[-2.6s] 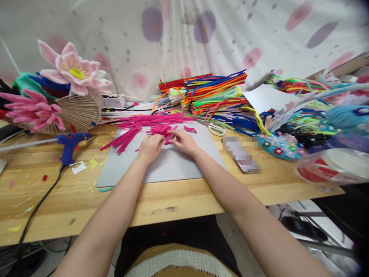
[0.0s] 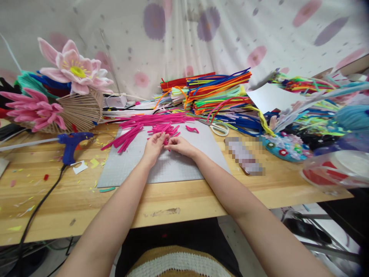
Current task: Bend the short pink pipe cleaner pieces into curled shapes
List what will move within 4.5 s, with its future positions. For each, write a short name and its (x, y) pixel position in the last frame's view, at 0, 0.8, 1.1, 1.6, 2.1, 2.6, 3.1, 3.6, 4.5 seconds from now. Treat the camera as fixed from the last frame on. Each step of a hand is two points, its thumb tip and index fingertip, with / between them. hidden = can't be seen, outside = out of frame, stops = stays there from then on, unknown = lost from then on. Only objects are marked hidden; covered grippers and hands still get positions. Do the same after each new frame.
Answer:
pink pipe cleaner bunch: (165, 142) (161, 140) (161, 139) (161, 140) (161, 140) (160, 140) (157, 140) (159, 139) (162, 140)
left hand: (166, 134)/(166, 134) (159, 129)/(160, 130) (158, 129)/(159, 130) (160, 131)/(159, 131) (160, 130)/(159, 131) (155, 129)/(158, 131) (150, 130)/(154, 132) (152, 127)/(156, 130) (163, 133)/(161, 133)
right hand: (165, 147)/(171, 148) (162, 146)/(167, 147) (162, 147)/(165, 144) (162, 143)/(163, 143) (164, 142)/(164, 143) (164, 143)/(163, 144) (163, 145)/(161, 145) (163, 145)/(161, 142) (164, 145)/(164, 143)

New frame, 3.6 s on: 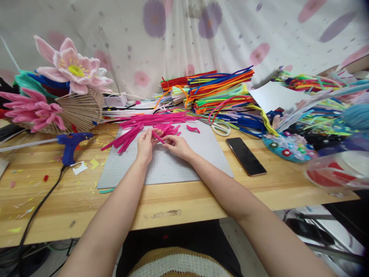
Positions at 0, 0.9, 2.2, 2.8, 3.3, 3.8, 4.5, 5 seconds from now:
pink pipe cleaner bunch: (159, 139) (163, 140) (177, 135) (169, 141) (168, 141) (169, 139) (174, 138) (174, 139)
left hand: (152, 127)/(157, 130) (164, 133)/(161, 133) (171, 143)/(170, 142) (162, 140)/(162, 141) (160, 139)/(160, 139) (161, 140)/(162, 140) (169, 144)/(171, 142) (166, 142)/(169, 141)
right hand: (163, 145)/(161, 142) (165, 145)/(165, 143) (180, 137)/(181, 135) (174, 146)/(172, 145) (173, 148)/(173, 145) (172, 144)/(174, 142) (176, 136)/(177, 131) (177, 131)/(178, 131)

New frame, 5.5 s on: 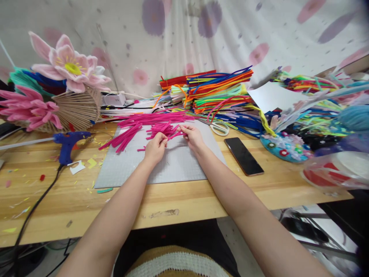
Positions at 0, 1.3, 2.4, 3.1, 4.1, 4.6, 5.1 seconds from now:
pink pipe cleaner bunch: (174, 136) (173, 138) (176, 136) (179, 135) (181, 133) (181, 124) (160, 135)
left hand: (166, 141)/(167, 141) (169, 141)/(171, 140) (173, 143)/(168, 134) (176, 142)/(177, 145) (181, 138)/(180, 144) (181, 149)/(180, 145) (154, 128)/(156, 129)
right hand: (179, 126)/(180, 128) (171, 134)/(174, 134) (185, 120)/(184, 125) (182, 125)/(182, 128) (184, 123)/(184, 126) (187, 119)/(187, 122) (164, 135)/(165, 138)

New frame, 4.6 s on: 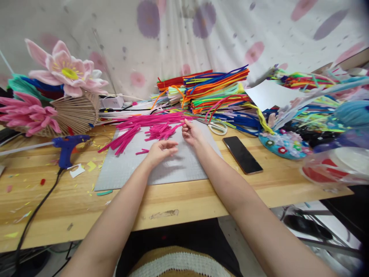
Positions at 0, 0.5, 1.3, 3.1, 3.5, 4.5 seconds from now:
pink pipe cleaner bunch: (179, 125) (158, 137) (158, 136) (168, 135) (168, 138) (166, 139)
left hand: (179, 150)/(178, 146) (152, 130)/(154, 131) (156, 134)/(155, 137) (160, 140)/(160, 143) (161, 140)/(162, 143) unknown
right hand: (184, 120)/(185, 123) (162, 136)/(163, 139) (165, 138)/(165, 140) (186, 123)/(190, 125) (174, 135)/(178, 134) (166, 136)/(167, 139)

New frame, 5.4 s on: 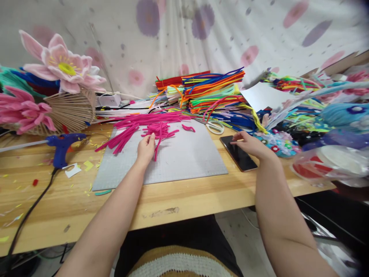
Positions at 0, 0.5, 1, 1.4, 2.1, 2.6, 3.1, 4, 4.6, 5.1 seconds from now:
pink pipe cleaner bunch: (157, 144) (158, 145) (160, 144) (168, 136) (172, 134) (173, 135) (178, 134) (168, 144) (167, 149) (163, 147)
right hand: (236, 143)/(234, 139) (194, 128)/(194, 128) (165, 130)/(166, 136) (175, 122)/(174, 130) (177, 119)/(176, 127) (177, 123)/(176, 127) (180, 124)/(180, 128) (171, 124)/(171, 129) (162, 132)/(168, 134) (165, 129)/(171, 132)

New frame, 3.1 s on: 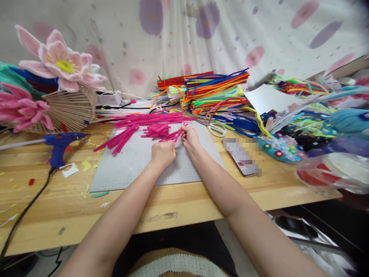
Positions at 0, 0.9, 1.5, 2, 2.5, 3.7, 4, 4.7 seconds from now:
pink pipe cleaner bunch: (178, 135) (168, 145) (166, 150) (163, 148) (156, 142) (148, 144) (151, 140) (151, 145)
left hand: (174, 144)/(171, 147) (169, 136)/(171, 142) (170, 138)/(166, 141) (164, 135)/(162, 139) (155, 131)/(151, 134) (127, 131)/(130, 132) (133, 127)/(136, 126) (136, 125)/(138, 127)
right hand: (181, 125)/(181, 129) (171, 125)/(171, 130) (162, 133)/(168, 135) (165, 130)/(172, 133) (157, 143)/(161, 141) (150, 145)/(152, 151) (155, 140)/(154, 143) (149, 144)/(155, 152)

